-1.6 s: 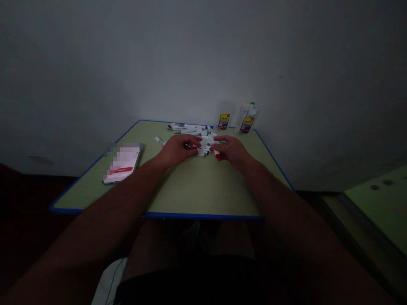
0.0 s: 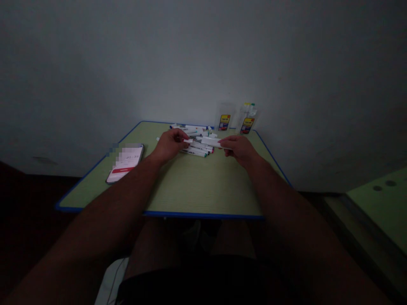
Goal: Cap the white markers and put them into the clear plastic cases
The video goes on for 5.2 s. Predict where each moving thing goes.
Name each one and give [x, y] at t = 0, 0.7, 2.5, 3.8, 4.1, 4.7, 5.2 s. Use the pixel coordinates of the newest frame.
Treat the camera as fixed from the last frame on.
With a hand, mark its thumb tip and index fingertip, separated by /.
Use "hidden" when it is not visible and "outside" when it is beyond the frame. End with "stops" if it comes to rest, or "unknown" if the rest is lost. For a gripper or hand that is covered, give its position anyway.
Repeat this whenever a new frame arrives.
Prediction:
white marker with red ends: [216, 145] [213, 148] [207, 146] [205, 139] [201, 142] [199, 139] [192, 134]
red-tipped marker cap: [188, 141] [193, 144] [193, 143] [184, 139] [183, 141] [183, 137] [182, 123]
left hand: [189, 146]/[187, 139] [193, 150]/[192, 143] [197, 148]/[197, 142] [193, 141]/[191, 138] [196, 144]/[194, 141] [195, 143]/[191, 136] [197, 137]/[192, 136]

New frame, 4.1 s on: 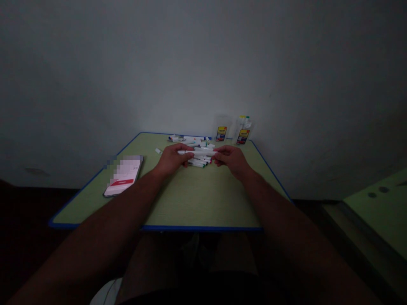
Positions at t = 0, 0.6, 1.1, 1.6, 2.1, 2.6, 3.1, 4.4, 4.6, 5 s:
white marker with red ends: [199, 153] [197, 151] [191, 146] [197, 151] [202, 154] [205, 151] [206, 148] [255, 118] [250, 123] [248, 125]
red-tipped marker cap: [181, 152] [182, 148] [181, 135] [205, 146] [213, 150] [221, 147] [222, 143] [260, 109] [255, 113] [252, 116]
right hand: [211, 154]/[214, 152] [213, 155]/[213, 152] [211, 158]/[211, 154] [210, 156]/[209, 152] [211, 154]/[212, 151] [220, 147]/[222, 145] [220, 141]/[223, 142] [261, 104]/[261, 103] [256, 113]/[256, 111] [253, 118]/[252, 116]

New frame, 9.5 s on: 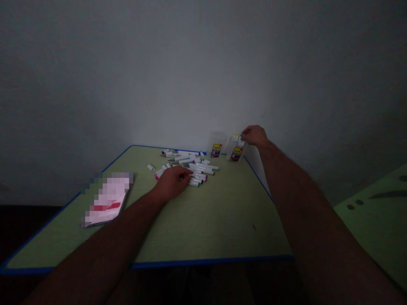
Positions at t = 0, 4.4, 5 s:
white marker with green ends: hidden [190, 183] [206, 175]
right hand: [242, 139]/[242, 135] [199, 189]/[198, 185] [209, 180]/[205, 178]

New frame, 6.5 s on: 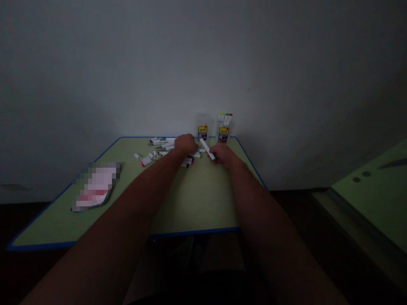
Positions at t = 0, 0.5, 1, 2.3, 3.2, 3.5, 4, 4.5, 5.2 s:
white marker with green ends: [207, 149] [208, 150] [208, 150] [191, 157] stops
right hand: [209, 153]/[208, 153] [210, 153]/[209, 153] [209, 152]/[209, 153] [193, 159]/[191, 156] [190, 159]/[188, 158] [189, 160]/[188, 158] [189, 160]/[188, 158] [190, 160]/[189, 159] [191, 160]/[192, 156]

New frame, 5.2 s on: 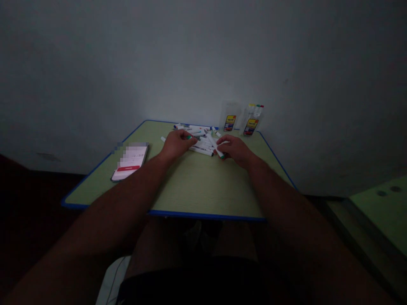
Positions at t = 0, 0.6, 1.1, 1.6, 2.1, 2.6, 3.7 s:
white marker with green ends: [216, 147] [217, 147] [215, 147] [214, 147] [213, 147] [211, 146] [210, 140]
green-tipped marker cap: [189, 137] [188, 137] [190, 139] [193, 141] [196, 140] [196, 141] [191, 141]
left hand: [197, 140]/[192, 141] [188, 136]/[186, 138] [190, 136]/[188, 139] [196, 139]/[192, 141] [201, 143]/[197, 141] [203, 146]/[198, 142] [195, 142]/[194, 141]

